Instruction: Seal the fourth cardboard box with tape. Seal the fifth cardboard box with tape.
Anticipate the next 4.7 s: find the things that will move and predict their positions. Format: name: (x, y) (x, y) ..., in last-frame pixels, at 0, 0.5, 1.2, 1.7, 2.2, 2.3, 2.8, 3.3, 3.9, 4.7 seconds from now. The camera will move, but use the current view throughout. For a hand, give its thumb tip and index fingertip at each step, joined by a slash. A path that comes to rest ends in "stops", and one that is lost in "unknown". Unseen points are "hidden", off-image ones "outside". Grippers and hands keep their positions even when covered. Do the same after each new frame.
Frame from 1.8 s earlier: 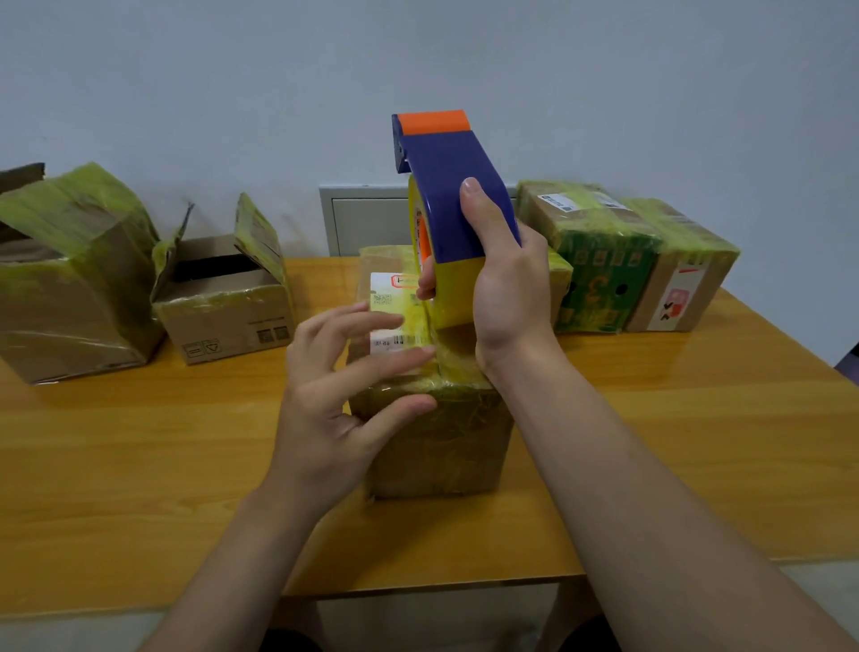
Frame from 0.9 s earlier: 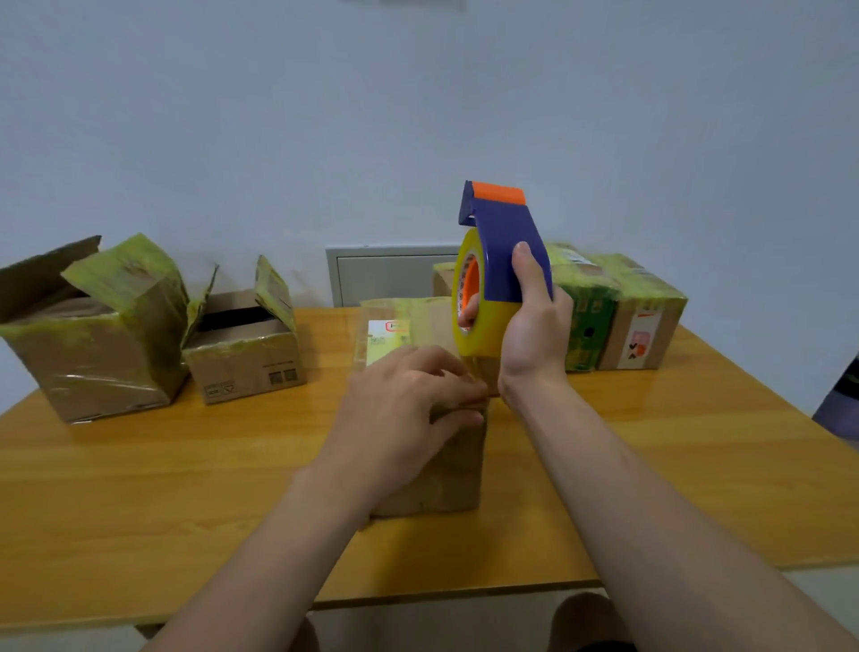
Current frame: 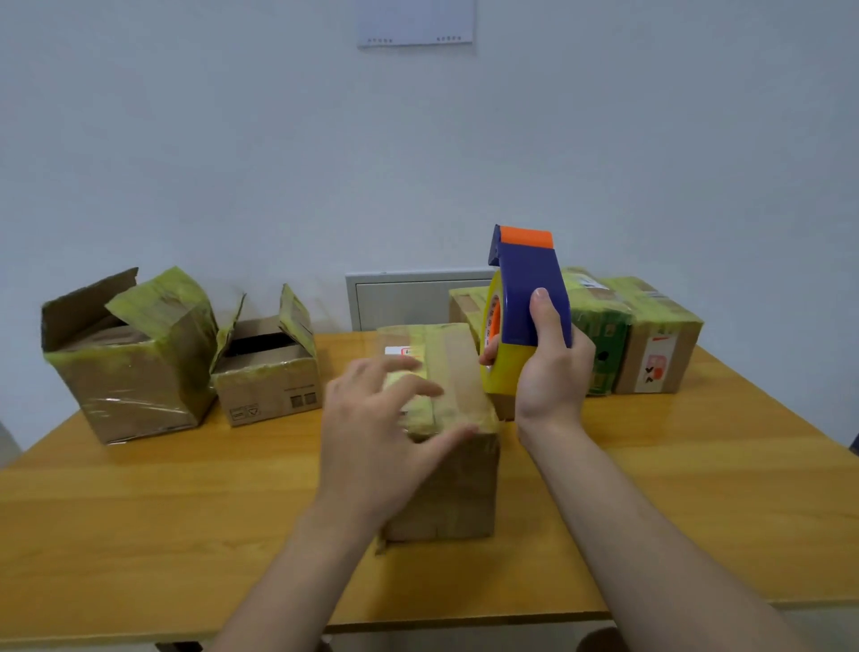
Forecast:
blue and orange tape dispenser: (523, 309) (491, 306) (533, 347) (425, 356) (392, 377) (392, 377) (400, 373) (420, 360) (421, 351) (479, 375)
taped brown cardboard box with white label: (432, 428) (425, 414) (428, 340) (419, 340) stops
small cardboard box with QR codes: (267, 370) (267, 370) (267, 370) (268, 356) (272, 387) (276, 401) (292, 454) (296, 454) (288, 495) (458, 497)
left hand: (477, 421)/(440, 394) (448, 454)/(389, 366) (440, 359)/(389, 323) (306, 358)/(295, 360) (301, 406)/(279, 389) (316, 424)/(288, 407) (237, 415)/(275, 358) (310, 426)/(329, 409) (363, 441)/(314, 394) (441, 437)/(405, 389)
right hand: (542, 292)/(513, 305) (504, 293)/(477, 308) (541, 330)/(520, 353) (432, 347)/(414, 372) (396, 359)/(384, 386) (393, 359)/(382, 384) (405, 352)/(388, 371) (428, 341)/(410, 363) (431, 329)/(412, 351) (497, 337)/(479, 375)

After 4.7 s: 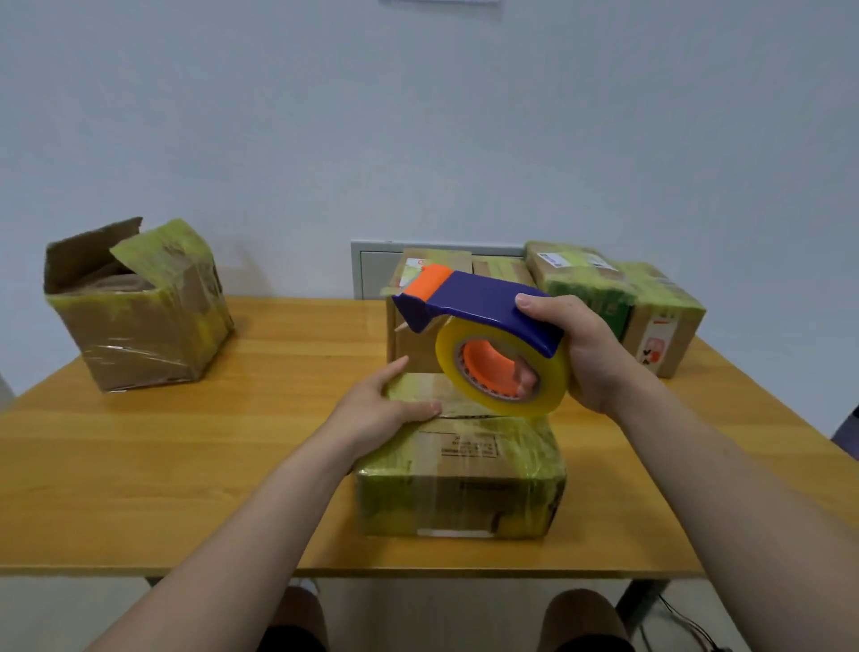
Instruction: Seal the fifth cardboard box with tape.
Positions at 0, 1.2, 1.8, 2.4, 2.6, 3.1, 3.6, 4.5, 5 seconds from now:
blue and orange tape dispenser: (491, 339) (528, 366) (527, 370) (521, 373) (514, 369) (513, 367) (513, 369) (511, 368) (517, 373)
small cardboard box with QR codes: (459, 457) (508, 468) stops
left hand: (446, 401)/(411, 354) (426, 376)/(439, 378) (422, 396)/(433, 395) (417, 401)/(424, 411) (415, 402)/(418, 416) (419, 407)/(417, 415) (427, 424)/(410, 422) (426, 420)/(430, 384) (491, 484)/(448, 395)
right hand: (513, 301)/(490, 339) (539, 321)/(530, 363) (525, 333)/(506, 360) (503, 328)/(512, 371) (491, 342)/(505, 371) (502, 330)/(495, 351) (494, 339)/(491, 358) (490, 329)/(493, 360) (489, 331)/(495, 360)

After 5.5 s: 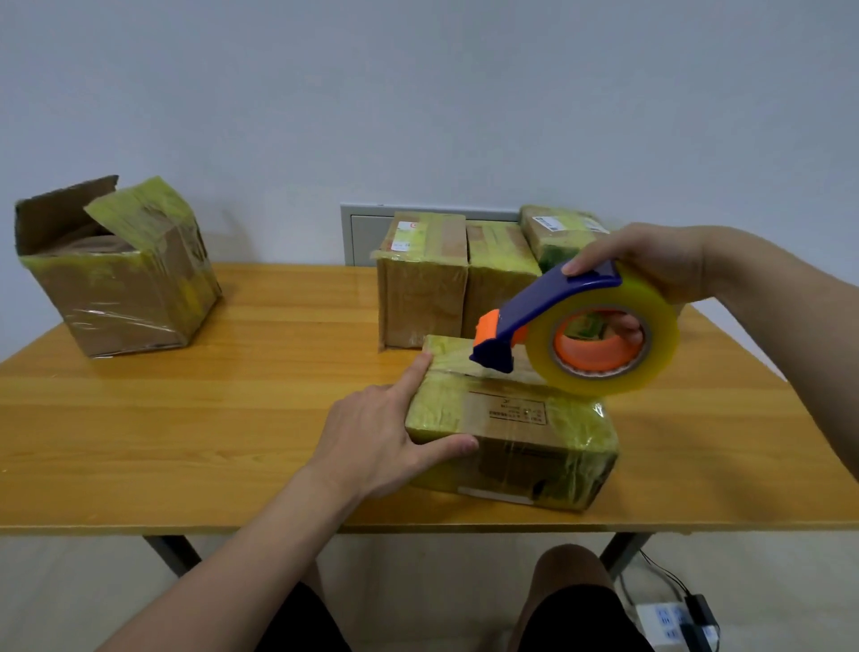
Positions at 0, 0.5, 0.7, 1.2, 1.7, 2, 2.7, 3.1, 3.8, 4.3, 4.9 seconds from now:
blue and orange tape dispenser: (582, 325) (563, 343) (560, 340) (533, 332) (553, 341) (546, 340) (589, 351) (580, 362) (506, 348) (540, 354) (543, 351)
small cardboard box with QR codes: (510, 425) (499, 427) (490, 425) (445, 416) (439, 418) (441, 416) (439, 418) (439, 419) (374, 412) (371, 411) (366, 411)
left hand: (471, 436)/(428, 342) (480, 447)/(469, 324) (464, 444)/(473, 335) (414, 440)/(437, 333) (414, 439)/(428, 329) (481, 443)/(463, 323) (471, 442)/(464, 331) (482, 447)/(469, 332) (440, 436)/(429, 332) (441, 436)/(433, 331) (483, 417)/(447, 327)
right hand: (561, 275)/(569, 310) (524, 294)/(549, 327) (529, 294)/(533, 324) (516, 278)/(522, 321) (525, 290)/(531, 326) (514, 292)/(523, 325) (568, 310)/(576, 346) (548, 313)/(565, 349) (485, 297)/(491, 332) (522, 307)/(528, 336) (516, 306)/(516, 329)

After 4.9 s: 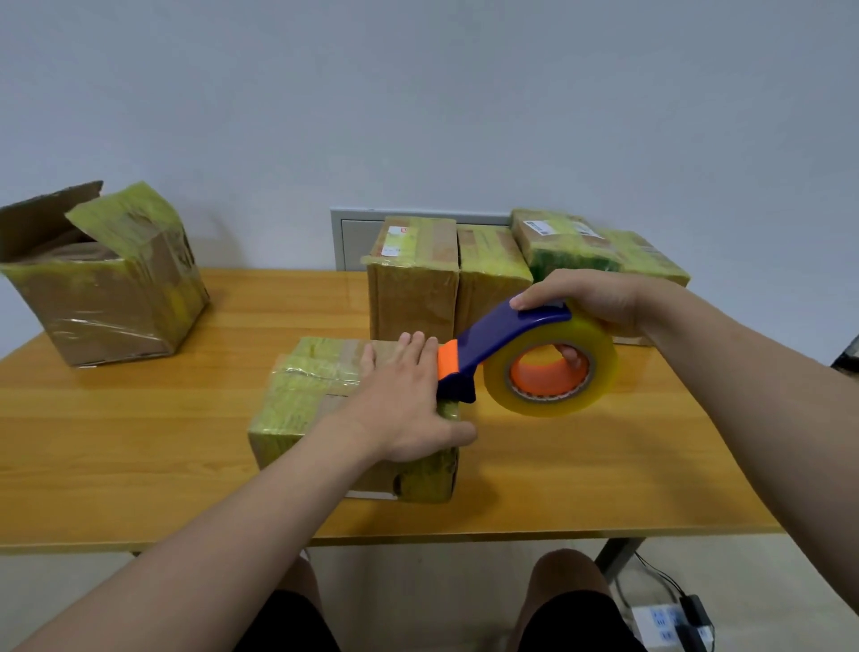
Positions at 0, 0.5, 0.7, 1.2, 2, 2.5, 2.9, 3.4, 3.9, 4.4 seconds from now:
blue and orange tape dispenser: (533, 356) (563, 352) (566, 349) (546, 343) (537, 364) (511, 281) (502, 288) (484, 299) stops
small cardboard box with QR codes: (356, 419) (354, 420) (355, 418) (356, 419) (357, 420) (411, 416) (430, 415) (423, 411) (430, 414) (430, 414)
left hand: (474, 424)/(437, 332) (475, 417)/(462, 331) (480, 419)/(471, 335) (481, 427)/(458, 335) (496, 419)/(446, 337) (473, 350)/(471, 320) (453, 348)/(462, 341) (489, 446)/(474, 359) (414, 400)/(385, 355) (380, 390)/(344, 341)
right hand: (505, 312)/(506, 334) (519, 310)/(537, 337) (520, 311)/(532, 336) (482, 302)/(518, 327) (463, 340)/(506, 347) (493, 241)/(512, 284) (490, 282)/(488, 297) (478, 297)/(480, 322) (479, 295)/(476, 317) (475, 300)/(472, 316)

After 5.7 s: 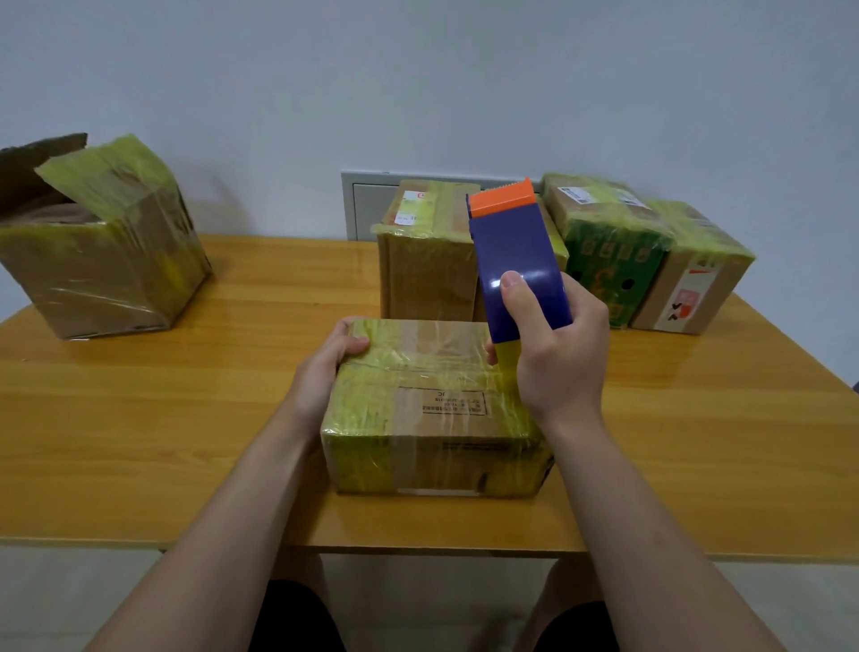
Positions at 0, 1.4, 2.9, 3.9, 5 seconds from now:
blue and orange tape dispenser: (517, 274) (525, 272) (647, 265) (643, 312) (567, 378)
left hand: (371, 338)/(379, 328) (381, 349)/(378, 322) (557, 369)/(517, 320) (449, 391)/(475, 351) (402, 353)/(413, 357)
right hand: (511, 274)/(503, 299) (517, 274)/(506, 298) (664, 224)/(616, 268) (689, 237)/(660, 299) (619, 308)/(620, 386)

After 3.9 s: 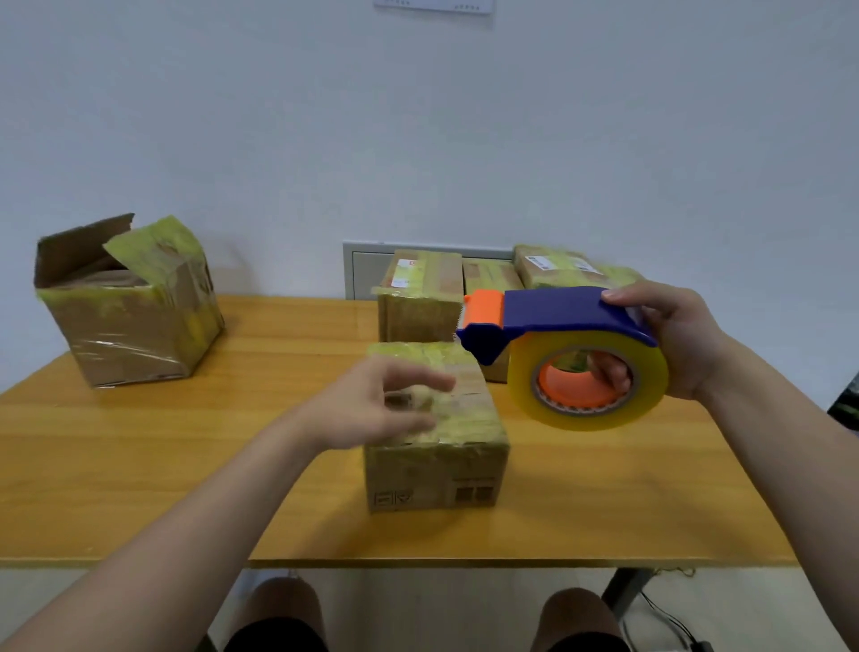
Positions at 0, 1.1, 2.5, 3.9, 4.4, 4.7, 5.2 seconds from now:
blue and orange tape dispenser: (572, 350) (521, 394) (549, 406) (524, 311) (506, 307) (481, 281) (478, 275)
left hand: (439, 417)/(459, 385) (402, 386)/(410, 389) (383, 445)/(360, 444) (429, 446)/(430, 404) (420, 391)/(448, 348) (470, 351)/(530, 341) (457, 368)/(492, 368)
right hand: (594, 299)/(583, 341) (551, 345)/(557, 399) (520, 376)/(528, 406) (518, 243)/(539, 302) (519, 235)/(514, 293) (501, 207)/(476, 272) (520, 210)/(462, 256)

